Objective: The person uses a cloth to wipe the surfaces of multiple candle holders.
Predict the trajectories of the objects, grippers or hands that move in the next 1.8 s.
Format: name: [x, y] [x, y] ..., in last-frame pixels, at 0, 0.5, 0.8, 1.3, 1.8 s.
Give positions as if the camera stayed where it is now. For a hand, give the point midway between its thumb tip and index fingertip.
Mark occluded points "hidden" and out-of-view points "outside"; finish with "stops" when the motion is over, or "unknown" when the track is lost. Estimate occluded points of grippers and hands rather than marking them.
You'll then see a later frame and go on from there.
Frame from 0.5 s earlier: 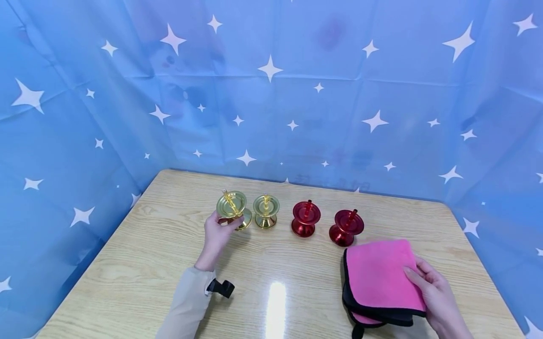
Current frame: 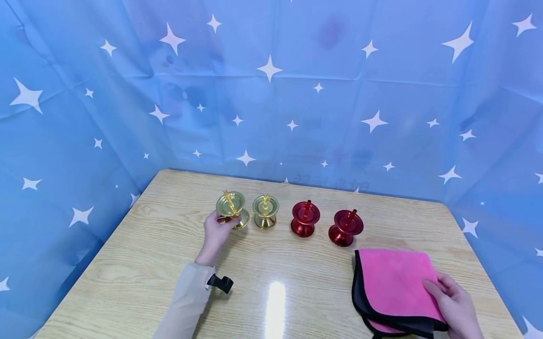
pink cloth with black trim: [392, 288] [401, 293] stops

